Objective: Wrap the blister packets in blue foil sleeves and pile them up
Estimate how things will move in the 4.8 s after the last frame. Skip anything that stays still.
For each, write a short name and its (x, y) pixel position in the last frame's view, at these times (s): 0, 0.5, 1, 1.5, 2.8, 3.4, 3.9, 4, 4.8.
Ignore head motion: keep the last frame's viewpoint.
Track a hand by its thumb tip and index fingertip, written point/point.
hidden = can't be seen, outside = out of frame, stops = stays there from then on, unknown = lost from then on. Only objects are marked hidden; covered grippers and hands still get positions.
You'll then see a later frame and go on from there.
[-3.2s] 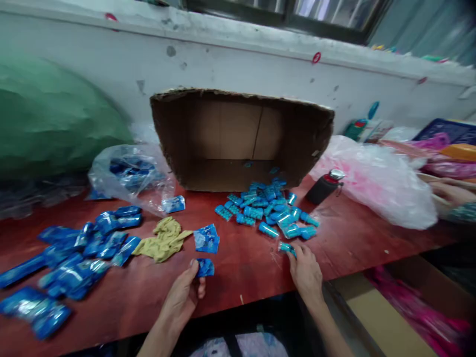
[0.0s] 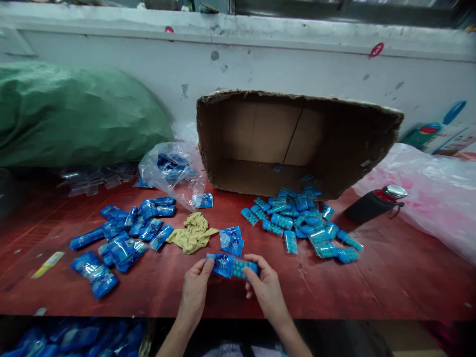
blue foil sleeve: (221, 265) (214, 261) (214, 260) (229, 270) (221, 266) (225, 266) (224, 268) (219, 268) (140, 250)
teal blister packet: (243, 269) (230, 274) (229, 271) (232, 282) (227, 268) (228, 273) (227, 271) (221, 270) (140, 250)
right hand: (244, 266)/(244, 259) (236, 276)/(230, 263) (234, 275)/(234, 265) (230, 307)/(233, 252) (234, 277)/(233, 271) (230, 288)/(232, 255) (230, 291)/(226, 261) (230, 291)/(227, 260) (239, 247)/(237, 244)

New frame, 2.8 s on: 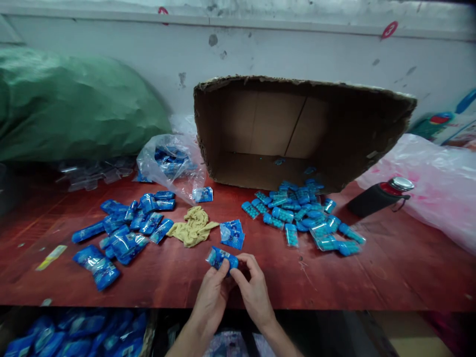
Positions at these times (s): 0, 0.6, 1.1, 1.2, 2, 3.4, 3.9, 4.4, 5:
blue foil sleeve: (221, 259) (226, 259) (225, 261) (219, 261) (140, 243) (122, 247) (122, 263) (135, 263) (144, 266)
teal blister packet: (227, 261) (229, 266) (227, 264) (221, 263) (140, 243) (122, 247) (122, 263) (135, 263) (144, 266)
blue foil sleeve: (231, 234) (231, 234) (231, 234) (231, 234) (231, 234) (229, 245) stops
left hand: (228, 260)/(233, 261) (225, 261)/(231, 254) (227, 263)/(231, 260) (220, 260)/(223, 257) (193, 247)/(190, 241) (123, 253)/(121, 253) (119, 256)/(125, 254) (135, 259)/(141, 257) (146, 263)/(152, 267)
right hand: (234, 269)/(233, 263) (230, 280)/(232, 248) (231, 283)/(226, 254) (230, 282)/(227, 253) (240, 240)/(238, 237) (136, 251)/(135, 240) (136, 259)/(129, 244) (144, 264)/(147, 260) (149, 271)/(150, 257)

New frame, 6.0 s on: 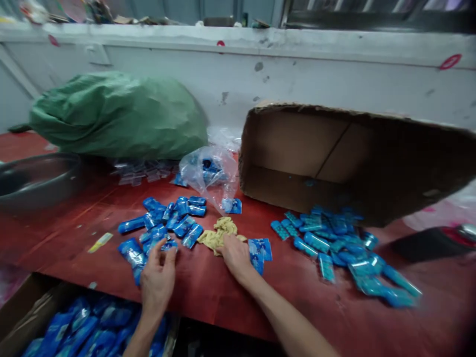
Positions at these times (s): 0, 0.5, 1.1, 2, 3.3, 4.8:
blue foil sleeve: (167, 246) (177, 262) stops
teal blister packet: (167, 246) (177, 262) stops
blue foil sleeve: (257, 262) (249, 262) (245, 265) (253, 271) stops
teal blister packet: hidden hidden hidden hidden (282, 273) (264, 279)
left hand: (176, 247)/(166, 238) (225, 235)/(226, 233) (251, 266)/(250, 266) (260, 266)/(256, 270) (247, 268)/(250, 277) (254, 268)/(254, 269)
right hand: (219, 248)/(222, 244) (258, 259)/(256, 256) (261, 270)/(258, 259) (269, 255)/(266, 266) (285, 279)/(285, 259) (268, 293)/(271, 276)

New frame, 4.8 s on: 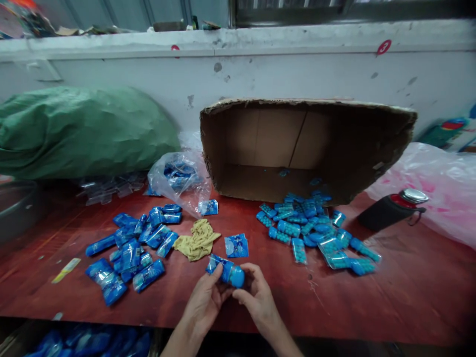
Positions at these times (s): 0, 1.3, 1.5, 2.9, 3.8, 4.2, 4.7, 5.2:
blue foil sleeve: (222, 269) (228, 282) (227, 279) (144, 245) stops
teal blister packet: (234, 275) (231, 286) (229, 281) (144, 245) stops
blue foil sleeve: (237, 246) (237, 246) (237, 246) (229, 258) (231, 260) (232, 264) (232, 265) (238, 263)
left hand: (224, 265)/(225, 267) (231, 278)/(234, 277) (230, 276)/(234, 276) (232, 257)/(231, 259) (233, 258)/(232, 263) (234, 259)/(234, 262) (233, 260)/(232, 265) (238, 257)/(239, 264)
right hand: (237, 287)/(240, 270) (238, 296)/(231, 272) (237, 290)/(233, 269) (239, 259)/(237, 250) (238, 257)/(237, 263) (238, 258)/(237, 267) (236, 259)/(237, 266) (244, 256)/(242, 266)

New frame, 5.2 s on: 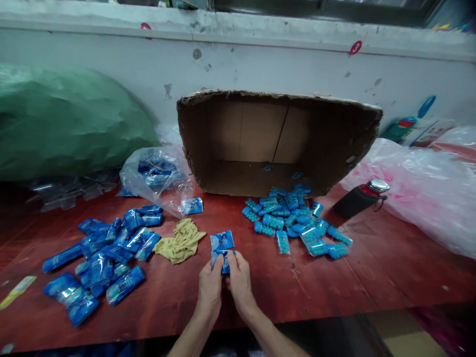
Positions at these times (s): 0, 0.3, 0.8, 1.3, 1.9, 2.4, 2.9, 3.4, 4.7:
blue foil sleeve: (223, 262) (220, 266) (216, 247) (219, 247) (190, 270) (200, 260) (209, 262) (209, 267) (206, 275)
left hand: (224, 255)/(224, 262) (221, 260)/(222, 265) (197, 243)/(191, 236) (204, 243)/(199, 238) (196, 260)/(192, 269) (203, 252)/(203, 253) (214, 255)/(213, 260) (214, 260)/(214, 267) (206, 263)/(205, 277)
right hand: (230, 254)/(228, 264) (225, 258)/(225, 268) (224, 240)/(229, 251) (224, 241)/(225, 248) (192, 239)/(190, 241) (207, 251)/(207, 257) (220, 252)/(219, 262) (219, 256)/(220, 270) (245, 235)/(245, 228)

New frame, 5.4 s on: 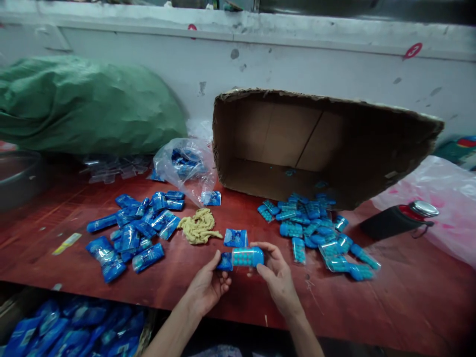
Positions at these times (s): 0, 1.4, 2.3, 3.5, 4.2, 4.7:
blue foil sleeve: (225, 262) (217, 257) (218, 248) (235, 274) (231, 269) (216, 261)
teal blister packet: (248, 257) (238, 267) (230, 265) (238, 282) (235, 272) (217, 262)
left hand: (222, 252)/(225, 266) (216, 247)/(217, 254) (225, 251)/(227, 258) (238, 274)/(246, 275) (240, 273)/(247, 273) (213, 259)/(222, 258)
right hand: (257, 264)/(257, 247) (249, 285)/(246, 265) (238, 280)/(237, 266) (239, 299)/(234, 261) (239, 282)/(236, 261) (237, 279)/(233, 257)

